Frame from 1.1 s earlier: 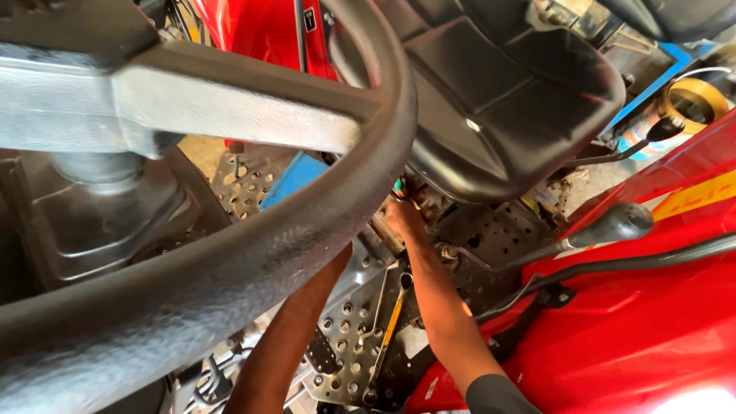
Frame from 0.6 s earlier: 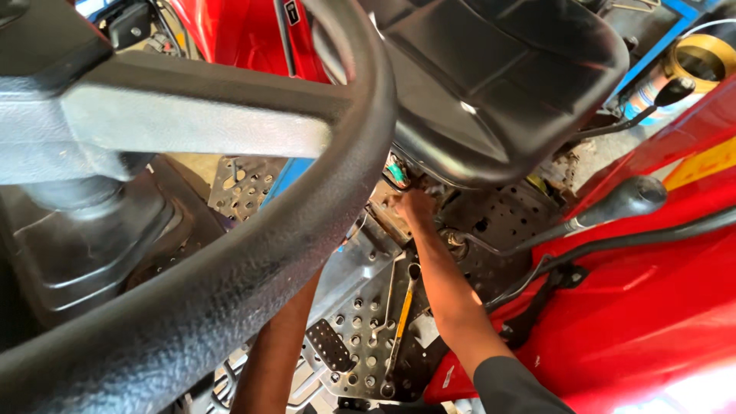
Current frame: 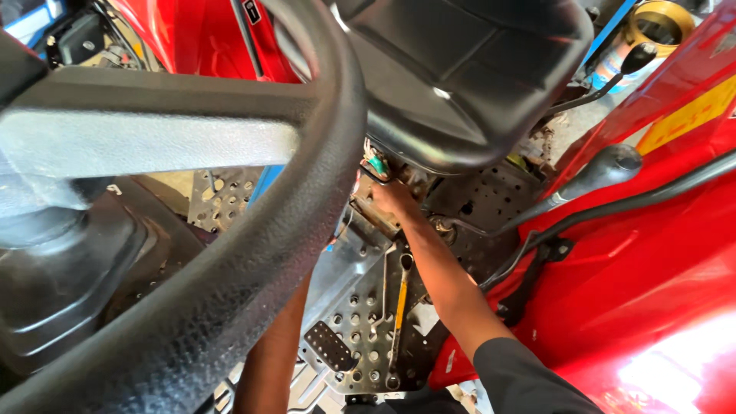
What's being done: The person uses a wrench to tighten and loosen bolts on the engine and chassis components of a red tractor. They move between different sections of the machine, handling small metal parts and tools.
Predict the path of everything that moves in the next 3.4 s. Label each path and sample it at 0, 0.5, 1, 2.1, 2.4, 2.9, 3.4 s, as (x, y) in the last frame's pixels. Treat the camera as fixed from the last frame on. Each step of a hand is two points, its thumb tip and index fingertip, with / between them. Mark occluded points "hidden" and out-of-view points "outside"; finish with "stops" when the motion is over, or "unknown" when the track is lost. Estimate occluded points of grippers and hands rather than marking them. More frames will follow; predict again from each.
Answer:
yellow-handled screwdriver: hidden hidden hidden hidden (401, 186) (420, 191) (420, 191)
left hand: (324, 230)/(313, 204) (325, 231)/(312, 203) (324, 231)/(311, 200) (329, 232)/(314, 195) (333, 236)/(318, 197) stops
right hand: (377, 196)/(385, 182) (376, 193)/(372, 179) (379, 197)/(384, 188) (377, 196)/(386, 188) (390, 185)/(404, 180) (407, 189)/(423, 184) (407, 190)/(423, 185)

